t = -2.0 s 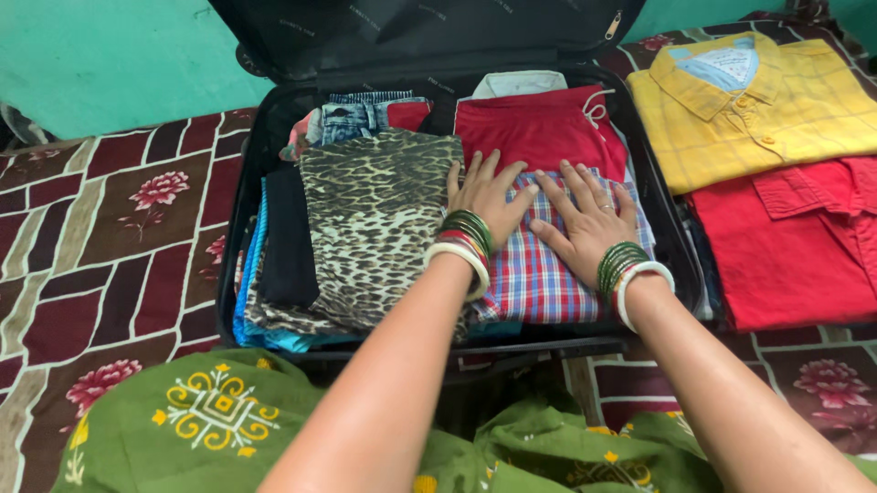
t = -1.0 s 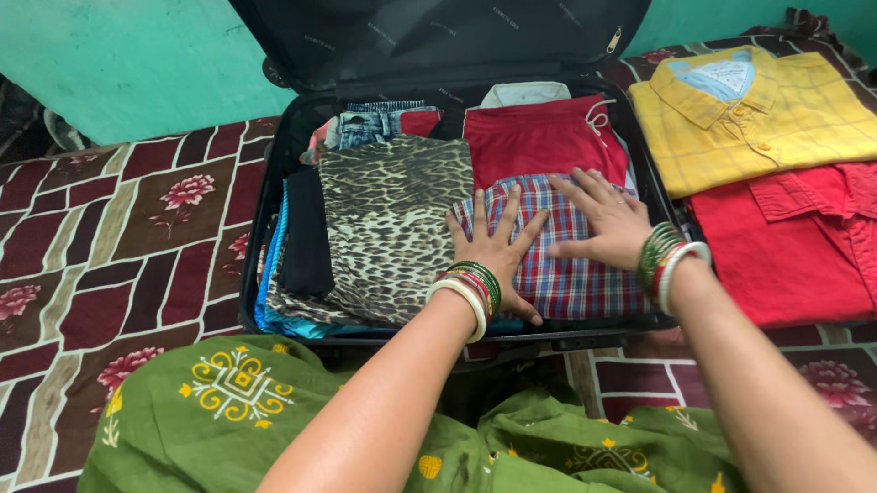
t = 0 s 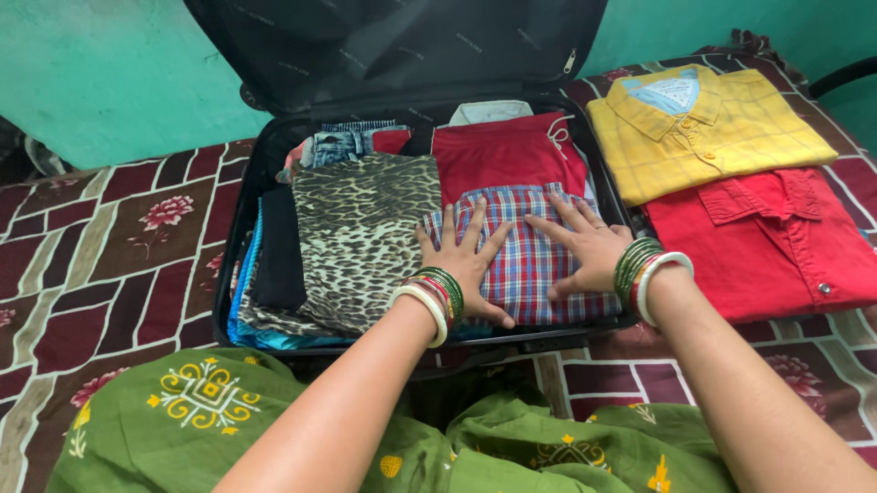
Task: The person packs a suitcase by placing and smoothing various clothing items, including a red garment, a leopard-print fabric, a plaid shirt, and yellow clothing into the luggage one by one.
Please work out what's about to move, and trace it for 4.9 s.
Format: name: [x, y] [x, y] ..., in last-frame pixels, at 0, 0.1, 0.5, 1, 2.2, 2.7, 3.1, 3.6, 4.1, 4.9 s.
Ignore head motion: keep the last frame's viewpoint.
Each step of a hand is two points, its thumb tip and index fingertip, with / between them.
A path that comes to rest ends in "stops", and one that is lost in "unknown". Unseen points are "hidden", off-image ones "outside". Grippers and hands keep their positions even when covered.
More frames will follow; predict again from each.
yellow checked shirt: [704, 133] [704, 133] [704, 133] [704, 133] [720, 120] [776, 114] [591, 122] [519, 209] [526, 202] [481, 194]
left hand: [511, 329]/[509, 220] [526, 304]/[507, 220] [570, 209]/[549, 179] [689, 210]/[671, 161] [663, 212]/[658, 169] [619, 112]/[622, 124] [508, 99]/[541, 123] [472, 168]/[485, 172] [463, 165]/[468, 139] [366, 149]/[384, 156]
right hand: [554, 301]/[528, 216] [547, 276]/[533, 213] [581, 213]/[575, 183] [682, 173]/[688, 150] [734, 149]/[767, 112] [843, 87]/[841, 20] [618, 123]/[579, 82] [493, 208]/[473, 176] [575, 193]/[585, 169] [493, 129]/[499, 116]

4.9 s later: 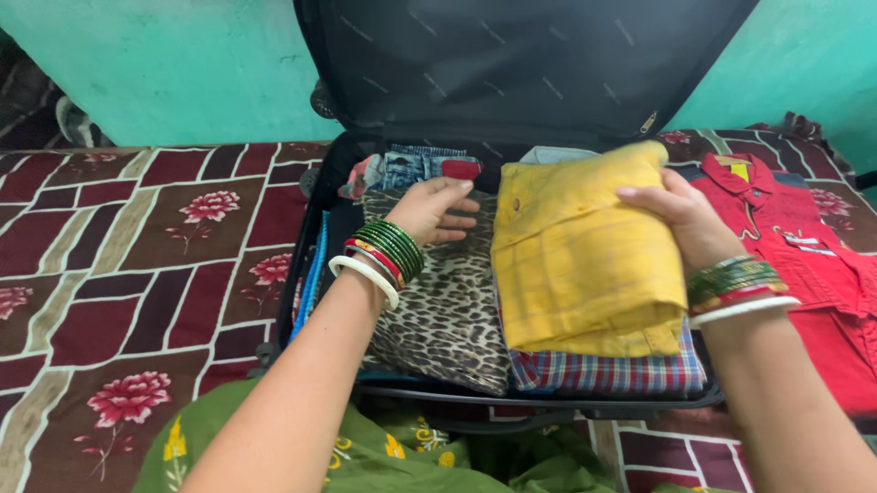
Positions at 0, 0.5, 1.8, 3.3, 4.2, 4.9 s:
yellow checked shirt: [586, 249] [524, 254] [683, 268] [682, 281] [690, 286] [682, 284]
left hand: [467, 181]/[472, 187] [409, 177]/[427, 183] [527, 231]/[539, 217] [512, 222]/[505, 196] [672, 311]/[676, 273] [642, 314]/[658, 279]
right hand: [623, 189]/[620, 174] [462, 227]/[484, 179] [874, 232]/outside [737, 259]/[734, 253] [800, 330]/[790, 327] [819, 351]/[813, 327]

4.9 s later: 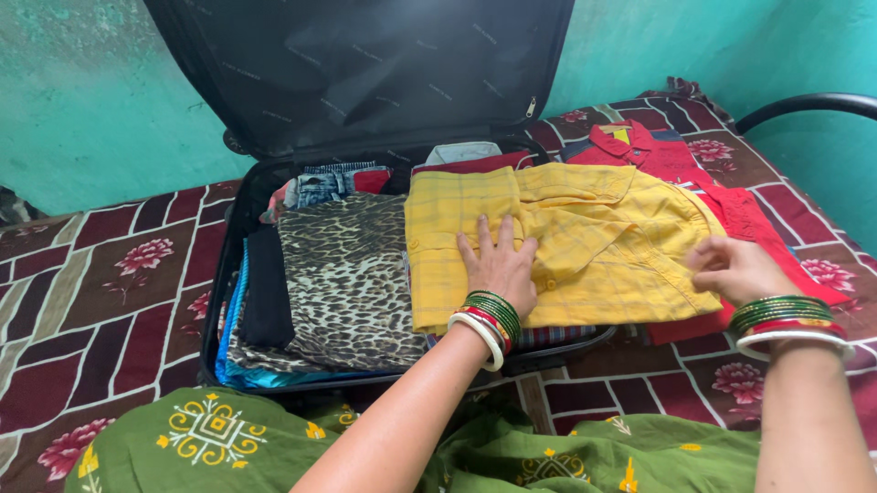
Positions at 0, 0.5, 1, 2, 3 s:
yellow checked shirt: [562, 246] [558, 248] [546, 248] [486, 250] [479, 249]
left hand: [522, 279]/[531, 246] [486, 249]/[509, 234] [383, 237]/[409, 194] [305, 246]/[310, 199] [428, 263]/[391, 212]
right hand: [694, 283]/[688, 263] [561, 252]/[554, 222] [491, 258]/[489, 220] [467, 276]/[454, 241] [461, 280]/[452, 241]

